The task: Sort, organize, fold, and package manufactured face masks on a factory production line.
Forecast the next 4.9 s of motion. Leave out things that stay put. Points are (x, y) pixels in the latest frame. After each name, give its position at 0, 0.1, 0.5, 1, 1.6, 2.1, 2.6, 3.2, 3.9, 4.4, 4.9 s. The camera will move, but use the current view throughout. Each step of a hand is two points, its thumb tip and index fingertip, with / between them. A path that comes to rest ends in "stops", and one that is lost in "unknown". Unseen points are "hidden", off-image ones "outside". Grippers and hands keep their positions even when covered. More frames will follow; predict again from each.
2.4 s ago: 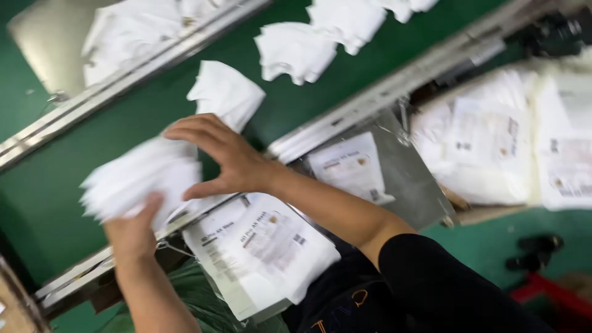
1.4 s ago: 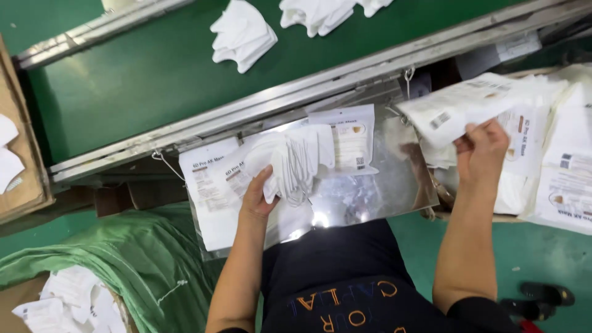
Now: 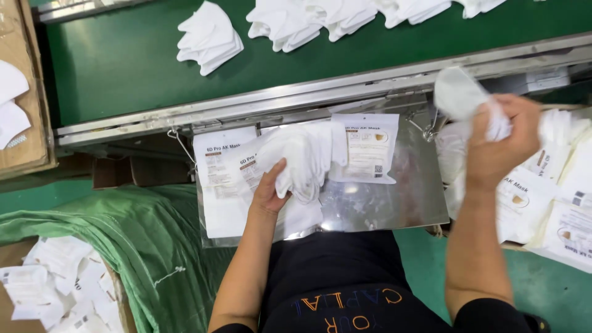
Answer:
stack of white folded masks: (298, 159) (298, 163) (302, 160) (294, 162) (306, 172) (340, 161) (338, 176) (332, 171) (309, 170) (338, 153) (311, 154)
small bunch of white masks: (470, 102) (406, 125) (323, 152) hidden hidden hidden hidden hidden hidden hidden hidden
printed mask pouch: (259, 180) (259, 180) (259, 180) (259, 180) (259, 180) (259, 180) (259, 180) (259, 180) (259, 180) (272, 182) (283, 193)
left hand: (284, 162)/(290, 149) (297, 164)/(293, 148) (292, 157)/(298, 151) (268, 166)/(279, 150) (292, 171)/(299, 150) (334, 178)/(339, 137) (327, 194)/(329, 153) (333, 183)/(320, 140) (315, 193)/(307, 148) (277, 149)/(264, 141) (284, 171)/(286, 163)
right hand: (483, 117)/(492, 116) (399, 139)/(404, 133) (302, 186)/(304, 181) (338, 138)/(336, 116) (338, 169)/(333, 156) (338, 191)/(334, 139) (327, 202)/(333, 159) (333, 160)/(335, 148) (309, 176)/(302, 155) (341, 160)/(344, 132) (303, 157)/(299, 141)

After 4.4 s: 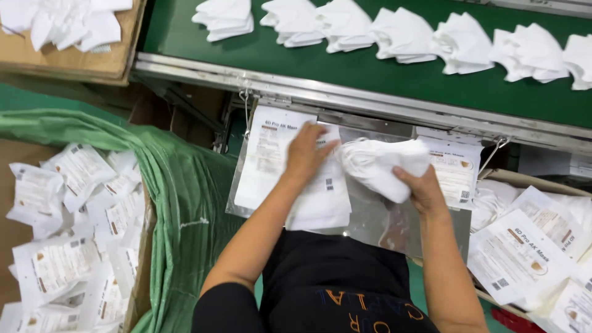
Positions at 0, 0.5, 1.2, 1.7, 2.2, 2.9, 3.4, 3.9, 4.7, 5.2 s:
stack of white folded masks: (387, 165) (367, 156) (373, 141) (385, 148) (364, 121) (367, 164) hidden hidden hidden hidden
printed mask pouch: (319, 171) (335, 182) (351, 160) (359, 167) (336, 138) (356, 178) (384, 191) (459, 241) stops
small stack of white folded masks: hidden hidden hidden hidden hidden hidden hidden (171, 8) (201, 22) (203, 43)
loose bunch of white masks: hidden hidden hidden hidden hidden hidden hidden hidden (261, 24) (272, 8)
left hand: (335, 143)/(326, 132) (343, 162)/(349, 155) (341, 162)/(345, 156) (343, 169)/(343, 162) (355, 165)/(357, 158) (359, 174)/(349, 146) (380, 182)/(376, 149) (237, 79)/(225, 67) (211, 36)/(201, 28) (198, 23)/(180, 14)
right hand: (390, 172)/(397, 149) (361, 156)/(359, 142) (366, 145)/(367, 129) (393, 148)/(379, 121) (360, 140)/(358, 108) (385, 178)/(373, 167) (409, 194)/(399, 189) (482, 151)/(485, 138) (248, 57)/(249, 20) (281, 16)/outside

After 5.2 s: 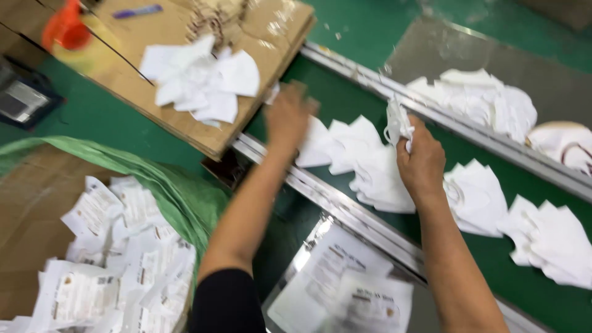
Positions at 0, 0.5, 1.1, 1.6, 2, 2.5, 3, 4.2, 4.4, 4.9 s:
small stack of white folded masks: (310, 139) (308, 128) (284, 98) (337, 200) outside stops
loose bunch of white masks: (398, 125) (351, 145) (348, 140) (378, 110) outside (565, 274) hidden hidden hidden hidden
small stack of white folded masks: hidden hidden (428, 159) (428, 159) (428, 159) (402, 173) outside hidden hidden hidden
stack of white folded masks: hidden hidden hidden hidden hidden hidden (489, 221) (418, 168) (426, 171) (481, 217)
left hand: (312, 103)/(300, 86) (291, 102)/(286, 111) (269, 93)/(258, 85) (303, 183)/(300, 172) (415, 155)/(403, 140) (392, 163)/(386, 141) (428, 314)/(434, 314) (409, 161)/(388, 144) (414, 159)/(406, 139) (463, 204)/(456, 163)
right hand: (404, 138)/(407, 116) (365, 153)/(369, 133) (319, 165)/(347, 132) (374, 129)/(395, 108) outside (507, 289)/(537, 270) outside (511, 200)/(533, 184) (470, 209)/(482, 187) (586, 273)/outside

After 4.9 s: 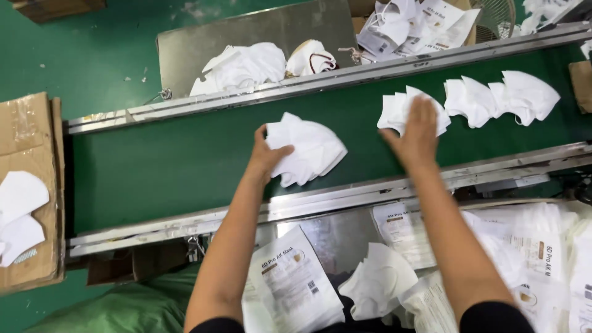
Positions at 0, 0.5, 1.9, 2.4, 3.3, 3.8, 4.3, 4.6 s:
stack of white folded masks: (305, 150) (335, 128) (287, 149) (298, 147) (303, 151) (285, 142) (291, 157) (289, 146)
left hand: (293, 149)/(268, 125) (329, 141)/(295, 87) (293, 176)/(259, 115) (304, 157)/(278, 109) (306, 156)/(282, 121) (225, 143)/(207, 123) (298, 175)/(269, 122) (290, 169)/(275, 128)
right hand: (382, 130)/(411, 102) (356, 158)/(369, 104) (286, 162)/(288, 108) (291, 161)/(285, 111) (299, 146)/(297, 123) (286, 140)/(290, 123) (286, 167)/(287, 114) (281, 166)/(283, 118)

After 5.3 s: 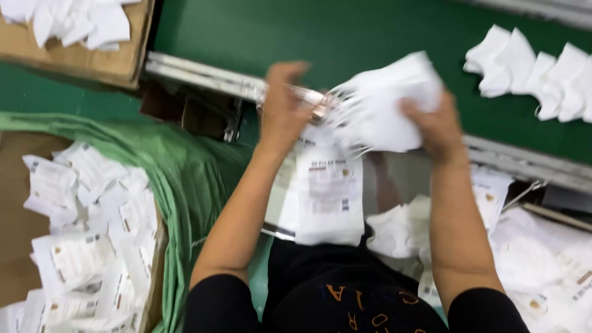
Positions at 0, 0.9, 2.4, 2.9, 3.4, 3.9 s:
stack of white folded masks: (387, 106) (377, 190) (414, 132) (427, 174) (392, 190) (400, 202)
printed mask pouch: (330, 194) (351, 212) (368, 139) (380, 196) (377, 207) (377, 221)
left hand: (330, 105)/(303, 74) (358, 184)/(359, 163) (411, 191)/(411, 182) (410, 223)/(414, 214) (384, 213)/(376, 182) (398, 228)/(391, 195)
right hand: (398, 106)/(398, 89) (373, 203)/(386, 163) (422, 153)/(437, 123) (432, 211)/(420, 176) (405, 226)/(404, 205) (410, 233)/(403, 213)

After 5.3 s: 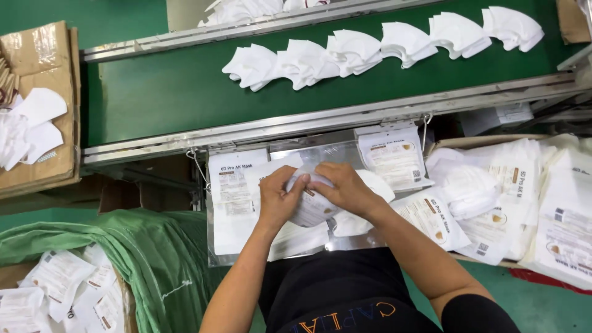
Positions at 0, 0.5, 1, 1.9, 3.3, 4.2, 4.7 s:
printed mask pouch: (310, 199) (317, 175) (346, 172) (355, 180) stops
stack of white folded masks: (252, 67) (252, 67) (252, 67) (218, 78) (299, 65) (290, 105) (340, 136)
printed mask pouch: (278, 208) (278, 208) (278, 208) (278, 208) (278, 208) (278, 208) (298, 204)
left hand: (308, 177)/(303, 179) (296, 141)/(297, 153) (326, 159)/(313, 152) (223, 85)/(206, 89) (228, 81)/(225, 77) (294, 117)/(277, 90) (282, 182)/(280, 182)
right hand: (311, 186)/(319, 180) (342, 182)/(346, 182) (388, 65)/(402, 31) (263, 79)/(261, 61) (306, 48)/(305, 48) (299, 124)/(297, 103) (351, 139)/(353, 117)

